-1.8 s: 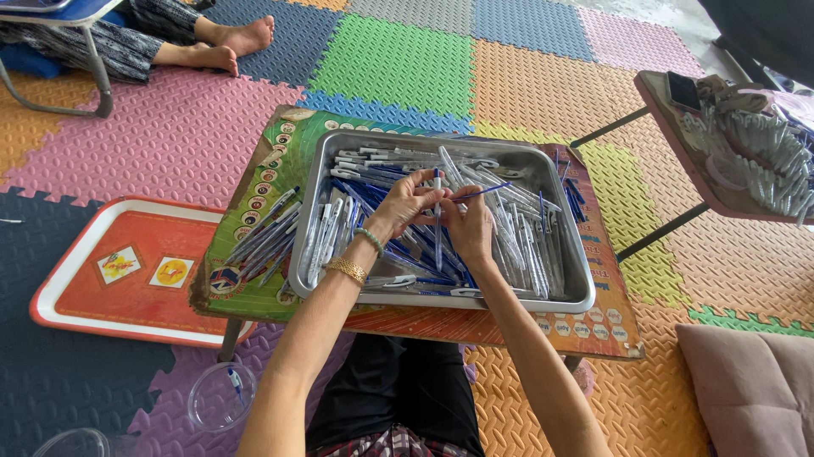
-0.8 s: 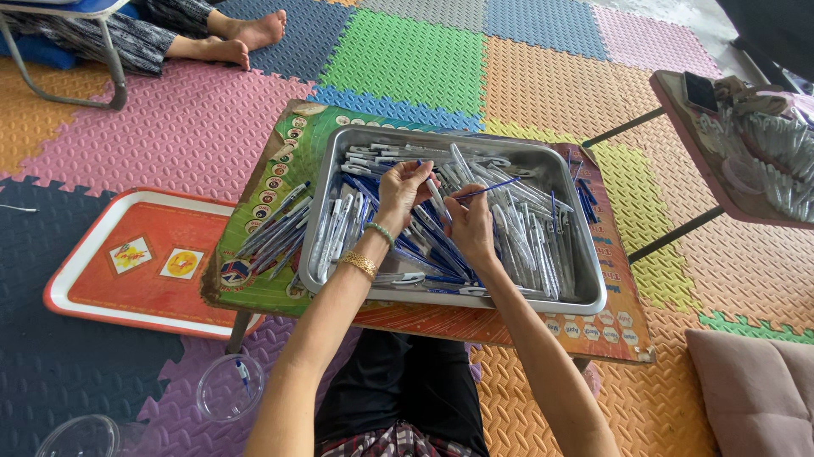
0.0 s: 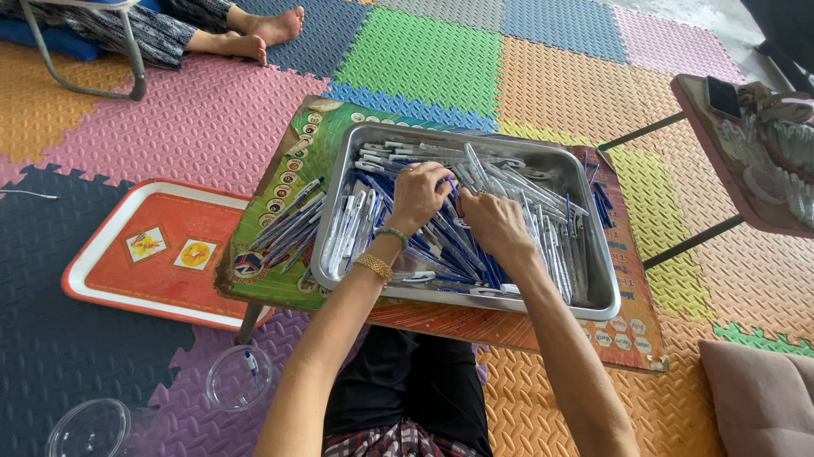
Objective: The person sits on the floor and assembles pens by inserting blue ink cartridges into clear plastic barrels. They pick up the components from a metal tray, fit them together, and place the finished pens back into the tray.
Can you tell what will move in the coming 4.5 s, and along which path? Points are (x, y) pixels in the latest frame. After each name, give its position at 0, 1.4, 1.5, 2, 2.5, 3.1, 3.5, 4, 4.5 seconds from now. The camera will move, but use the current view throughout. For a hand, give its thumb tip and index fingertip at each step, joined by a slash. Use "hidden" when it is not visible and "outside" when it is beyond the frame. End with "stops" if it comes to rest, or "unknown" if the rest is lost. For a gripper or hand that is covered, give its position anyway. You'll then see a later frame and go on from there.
blue ink cartridge: hidden (521, 174) (514, 172) (487, 187) (491, 192) (473, 196) (464, 197) (463, 195) (477, 193)
clear pen with white clip: hidden (473, 195) (468, 197) (456, 214) hidden hidden hidden hidden hidden
clear pen with white clip: hidden hidden hidden hidden hidden hidden hidden (295, 154) (438, 170)
left hand: (453, 180)/(454, 175) (461, 190)/(453, 199) (462, 200)/(458, 202) (451, 212)/(451, 209) (442, 215)/(440, 213) (443, 185)/(439, 180) (304, 182)/(303, 172) (294, 163)/(293, 155) (454, 153)/(456, 146)
right hand: (471, 216)/(468, 209) (483, 185)/(488, 181) (476, 183)/(483, 177) (456, 201)/(462, 196) (473, 205)/(476, 199) (458, 216)/(464, 211) (453, 213)/(463, 208) (454, 211)/(459, 205) (460, 204)/(465, 197)

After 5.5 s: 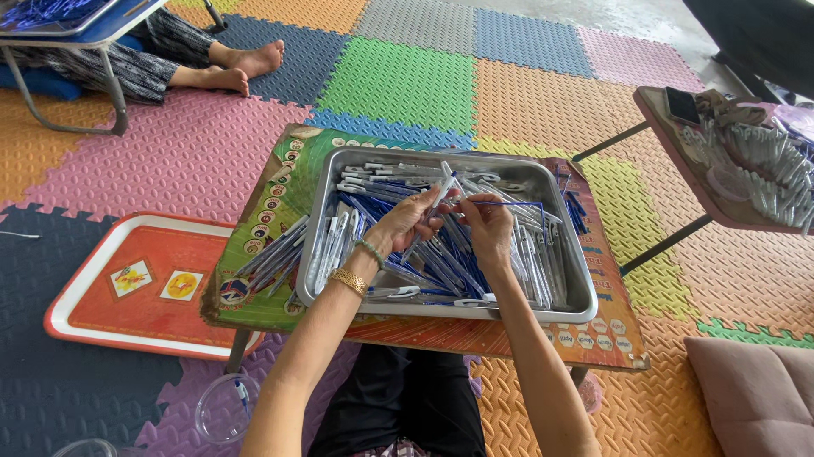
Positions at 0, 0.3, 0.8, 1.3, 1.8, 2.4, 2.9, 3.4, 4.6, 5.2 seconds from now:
blue ink cartridge: (505, 203) (503, 203) (503, 202) (502, 206) (498, 205) (490, 206) (487, 210) (484, 212) (499, 206) (493, 207)
clear pen with white clip: (432, 207) (434, 211) (430, 218) (435, 226) (441, 226) (443, 232) stops
left hand: (441, 183)/(451, 194) (441, 186)/(450, 200) (443, 192)/(452, 201) (444, 193)/(455, 195) (447, 198)/(458, 195) (449, 202)/(456, 204) (448, 205)/(451, 208) (449, 205)/(452, 211) (450, 200)/(457, 200) (454, 201)/(456, 202)
right hand: (462, 201)/(467, 198) (459, 201)/(465, 199) (460, 199)/(467, 197) (455, 204)/(464, 202) (453, 205)/(459, 201) (445, 210)/(453, 207) (446, 211)/(451, 208) (449, 213)/(452, 210) (456, 208)/(465, 206) (453, 209)/(460, 206)

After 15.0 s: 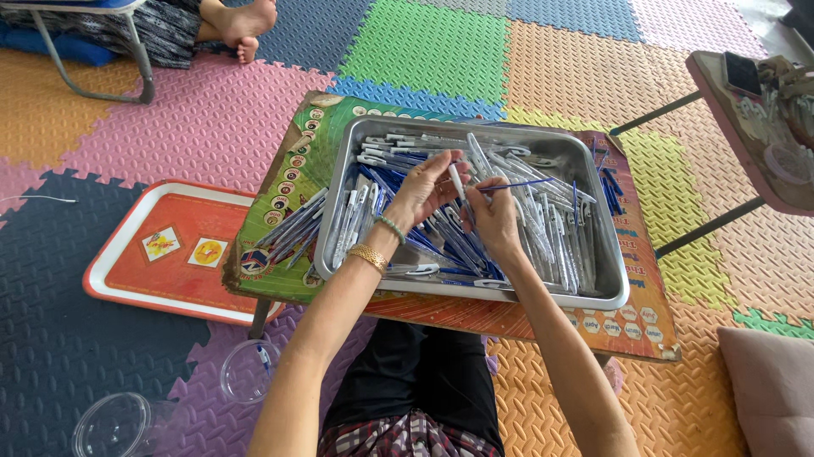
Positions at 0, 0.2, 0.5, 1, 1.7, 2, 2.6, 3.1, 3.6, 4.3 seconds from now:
blue ink cartridge: (515, 184) (505, 186) (500, 186) (508, 184) (486, 200) (492, 197) (565, 209) (559, 211) (552, 210) (501, 198)
clear pen with white clip: (464, 201) (456, 200) (460, 212) (465, 216) (463, 204) (468, 222) (488, 189) (495, 210) hidden hidden
blue ink cartridge: hidden (438, 166) (401, 165) (416, 160) (442, 193) (443, 199) (434, 186) hidden hidden hidden
left hand: (451, 151)/(461, 149) (439, 145)/(441, 155) (376, 130)/(385, 142) (433, 151)/(435, 159) (456, 207)/(456, 193) (458, 218)/(460, 208) (454, 194)/(453, 191) (457, 177)/(456, 177) (396, 171)/(399, 171) (395, 145)/(399, 139)
right hand: (471, 189)/(479, 187) (464, 192)/(470, 191) (463, 202)/(470, 195) (468, 201)/(474, 196) (469, 210)/(474, 203) (470, 206)/(476, 201) (532, 171)/(535, 176) (525, 173)/(534, 180) (521, 173)/(531, 182) (471, 199)/(471, 199)

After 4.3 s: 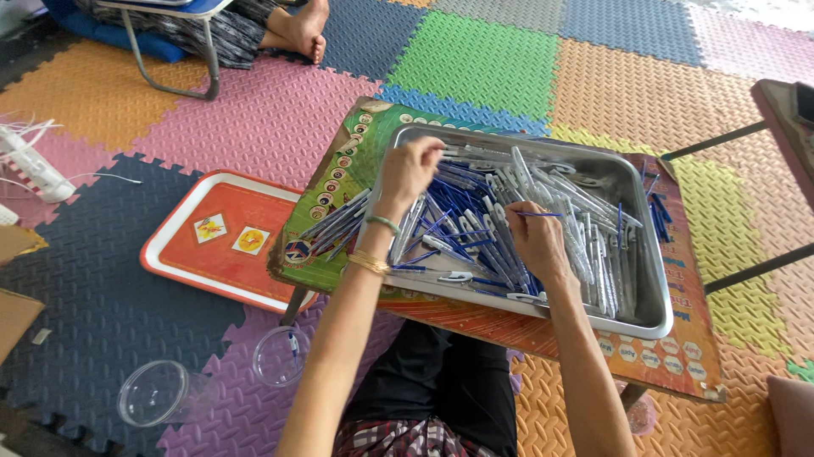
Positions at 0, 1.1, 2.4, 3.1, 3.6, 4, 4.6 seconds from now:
blue ink cartridge: (541, 215) (507, 219) (555, 206) (544, 204) (540, 196) (537, 189) (543, 196)
left hand: (439, 154)/(444, 148) (341, 196)/(342, 188) (495, 188)/(499, 185) (496, 188)/(504, 183) (493, 184)/(497, 184) (492, 182)/(495, 180) (492, 176)/(501, 173)
right hand: (510, 213)/(510, 213) (491, 227)/(494, 226) (515, 200)/(513, 193) (501, 203)/(504, 196) (491, 200)/(502, 194) (488, 198)/(495, 190) (497, 193)/(504, 189)

